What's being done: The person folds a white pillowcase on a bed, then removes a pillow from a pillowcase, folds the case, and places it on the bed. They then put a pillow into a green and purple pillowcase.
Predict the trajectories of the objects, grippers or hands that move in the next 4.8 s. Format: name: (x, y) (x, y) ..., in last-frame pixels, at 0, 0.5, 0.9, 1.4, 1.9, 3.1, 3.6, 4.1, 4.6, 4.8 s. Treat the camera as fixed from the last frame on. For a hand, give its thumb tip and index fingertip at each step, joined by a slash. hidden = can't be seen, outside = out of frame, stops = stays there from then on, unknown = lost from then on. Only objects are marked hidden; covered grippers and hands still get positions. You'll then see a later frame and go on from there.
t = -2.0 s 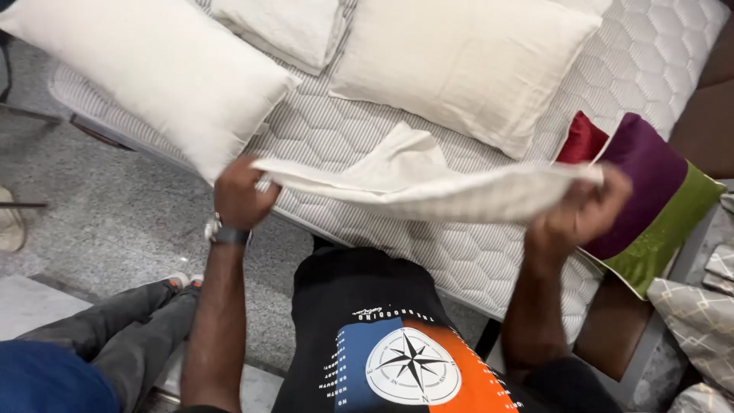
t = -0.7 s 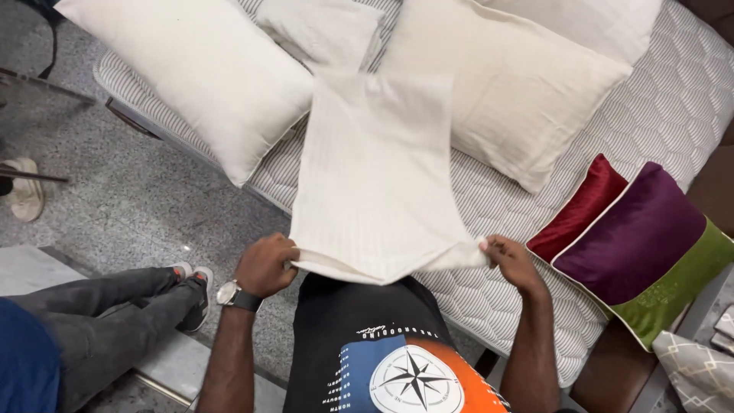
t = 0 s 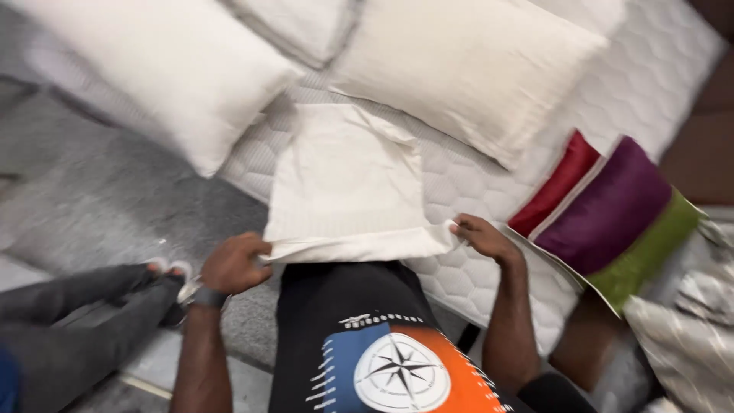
white striped pillowcase: (350, 189) (354, 177) (358, 180) (368, 162) (361, 169) (366, 200) (358, 167) (347, 208) (365, 169) (352, 179)
left hand: (269, 265)/(272, 248) (299, 216)/(303, 198) (303, 151)/(304, 137) (307, 176)/(291, 164) (285, 219)/(280, 217) (250, 180)/(257, 184) (232, 160)/(230, 162) (368, 193)/(359, 156) (357, 212)/(354, 176) (305, 208)/(301, 195)
right hand: (452, 226)/(455, 235) (415, 201)/(416, 199) (416, 143)/(420, 139) (432, 171)/(442, 172) (426, 211)/(426, 219) (473, 193)/(474, 190) (495, 183)/(496, 177) (366, 185)/(362, 168) (362, 213)/(361, 196) (375, 191)/(377, 181)

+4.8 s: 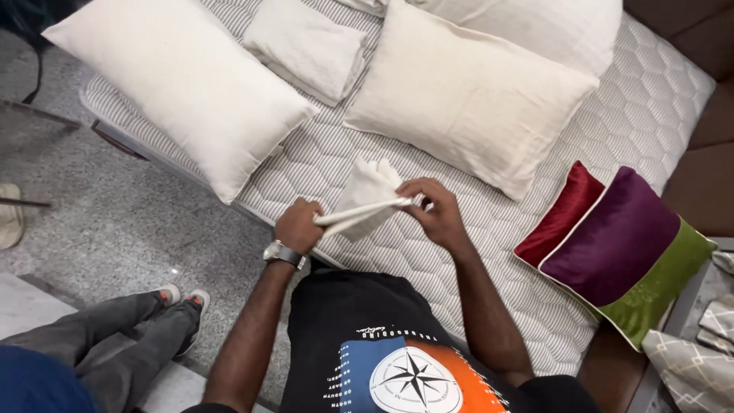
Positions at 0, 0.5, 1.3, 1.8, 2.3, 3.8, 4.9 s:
white striped pillowcase: (367, 201) (369, 149) (347, 218) (349, 212) (359, 221) (224, 22) (224, 22)
cream pillowcase: (468, 99) (468, 99) (468, 99) (468, 99) (468, 99) (447, 88) (398, 216)
cream pillow: (468, 99) (468, 99) (468, 99) (468, 99) (468, 99) (447, 88) (398, 216)
left hand: (327, 225)/(323, 213) (310, 147)/(312, 132) (322, 253)/(321, 246) (325, 222)/(314, 218) (330, 232)/(319, 228) (327, 211)/(330, 190) (314, 224)/(294, 215)
right hand: (396, 205)/(397, 195) (422, 135)/(426, 120) (389, 251)/(391, 247) (376, 217)/(386, 208) (377, 207)/(389, 204) (458, 81)/(490, 65) (450, 239)/(463, 229)

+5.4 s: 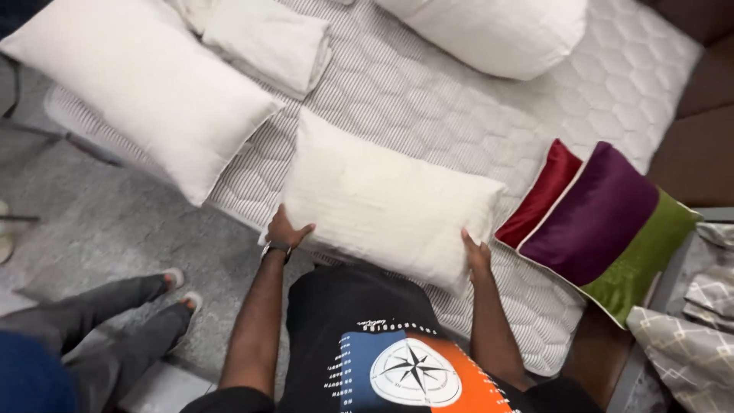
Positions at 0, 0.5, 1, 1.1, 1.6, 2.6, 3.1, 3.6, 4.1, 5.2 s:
cream pillowcase: (388, 204) (381, 204) (383, 201) (384, 192) (433, 138) (408, 152) (396, 106) (341, 123) (345, 114) (342, 117)
cream pillow: (388, 204) (381, 204) (383, 201) (384, 192) (433, 138) (408, 155) (401, 153) (358, 169) (361, 167) (352, 171)
left hand: (315, 225)/(280, 201) (310, 232)/(274, 202) (321, 228)/(284, 215) (327, 223)/(287, 214) (346, 166)/(331, 140) (311, 164)/(312, 147) (318, 172)/(320, 131) (270, 169)/(276, 151) (273, 167)/(269, 139) (300, 170)/(271, 137)
right hand: (462, 230)/(473, 239) (483, 185)/(494, 191) (455, 166)/(476, 154) (462, 151)/(480, 139) (349, 197)/(354, 195) (496, 143)/(511, 130) (473, 180)/(498, 137) (470, 167)/(480, 150) (497, 154)/(503, 135) (407, 201)/(424, 164)

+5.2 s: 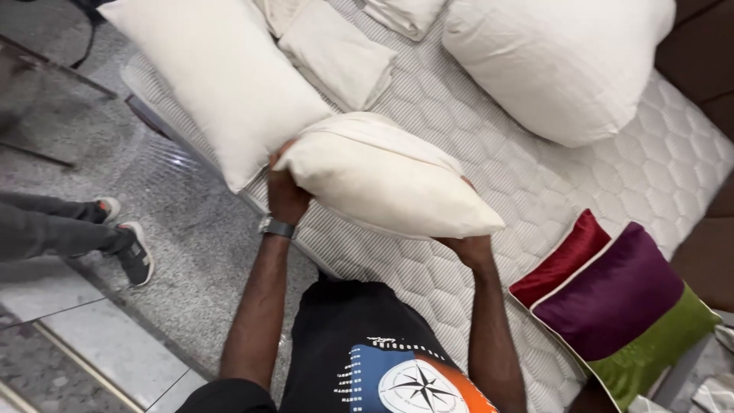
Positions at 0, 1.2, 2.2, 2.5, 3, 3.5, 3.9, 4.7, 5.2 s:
cream pillowcase: (384, 135) (356, 158) (391, 186) (390, 178) (397, 185) (424, 171) (415, 165) (447, 178) (442, 182)
cream pillow: (384, 189) (351, 222) (440, 289) (454, 270) (426, 271) (449, 252) (455, 269) (460, 274) (484, 261)
left hand: (334, 180)/(313, 144) (312, 193)/(307, 176) (417, 250)/(409, 218) (399, 212)/(399, 198) (381, 167)/(380, 160) (434, 229)/(430, 180) (416, 232)/(419, 182) (419, 204)/(447, 175) (389, 246)/(387, 224)
right hand: (431, 227)/(453, 193) (405, 222)/(406, 199) (409, 253)/(431, 225) (405, 270)/(437, 218) (459, 283)/(455, 263) (454, 271)/(478, 242) (417, 225)/(449, 194) (489, 243)/(483, 226) (425, 263)/(437, 247)

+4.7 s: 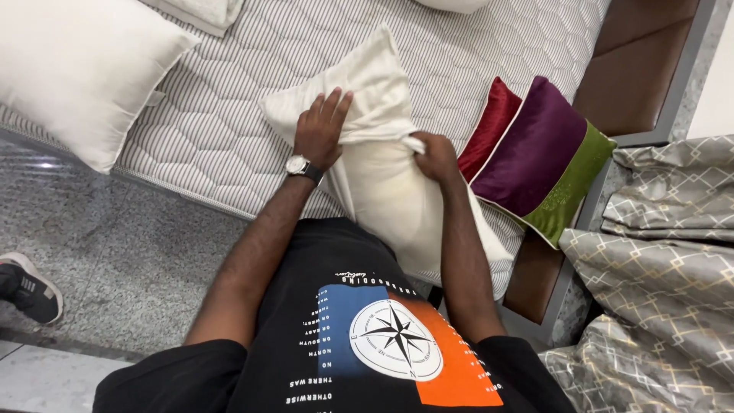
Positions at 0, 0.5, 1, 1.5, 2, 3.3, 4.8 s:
cream pillowcase: (353, 98) (355, 104) (349, 104) (354, 86) (301, 89) (267, 148) (247, 151)
cream pillow: (396, 195) (419, 174) (410, 170) (393, 165) (394, 177) (367, 173) (337, 183)
left hand: (333, 135)/(350, 94) (322, 190)/(313, 167) (323, 194)/(314, 181) (359, 188)/(338, 135) (342, 139)/(338, 117) (281, 116)/(255, 89) (287, 155)/(278, 141)
right hand: (417, 154)/(407, 139) (363, 195)/(370, 175) (355, 198)/(362, 200) (363, 156)/(363, 170) (341, 165)/(352, 131) (320, 143)/(324, 116) (367, 156)/(379, 140)

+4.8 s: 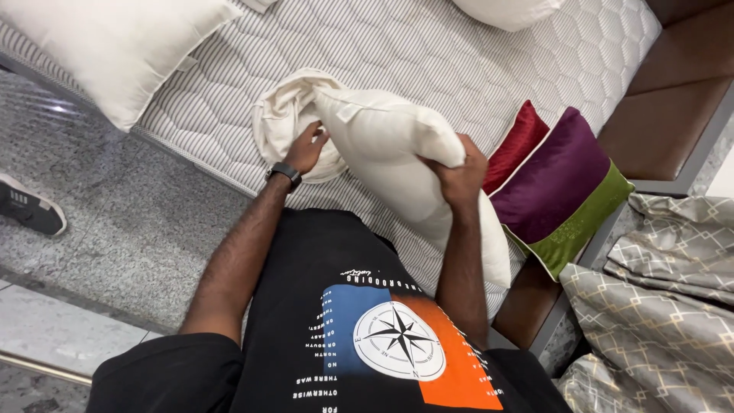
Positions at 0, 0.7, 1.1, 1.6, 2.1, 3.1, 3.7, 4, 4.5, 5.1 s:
cream pillowcase: (292, 124) (331, 138) (316, 135) (324, 140) (337, 145) (347, 158) (335, 166) (352, 148) (343, 154) (347, 152)
cream pillow: (413, 166) (528, 173) (435, 120) (459, 115) stops
left hand: (329, 136)/(322, 121) (427, 203)/(434, 181) (301, 161)/(276, 144) (304, 159)/(292, 154) (327, 156)/(326, 132) (293, 156)/(292, 153) (290, 157)/(283, 154) (276, 162)/(274, 139) (251, 146)/(250, 134) (272, 122)/(264, 114)
right hand: (420, 151)/(435, 138) (490, 139)/(530, 140) (376, 208)/(394, 178) (374, 211)/(371, 204) (360, 169)/(356, 171) (394, 173)/(400, 140) (377, 192)/(376, 188) (423, 157)/(413, 146) (415, 171)/(422, 152) (417, 152)/(414, 149)

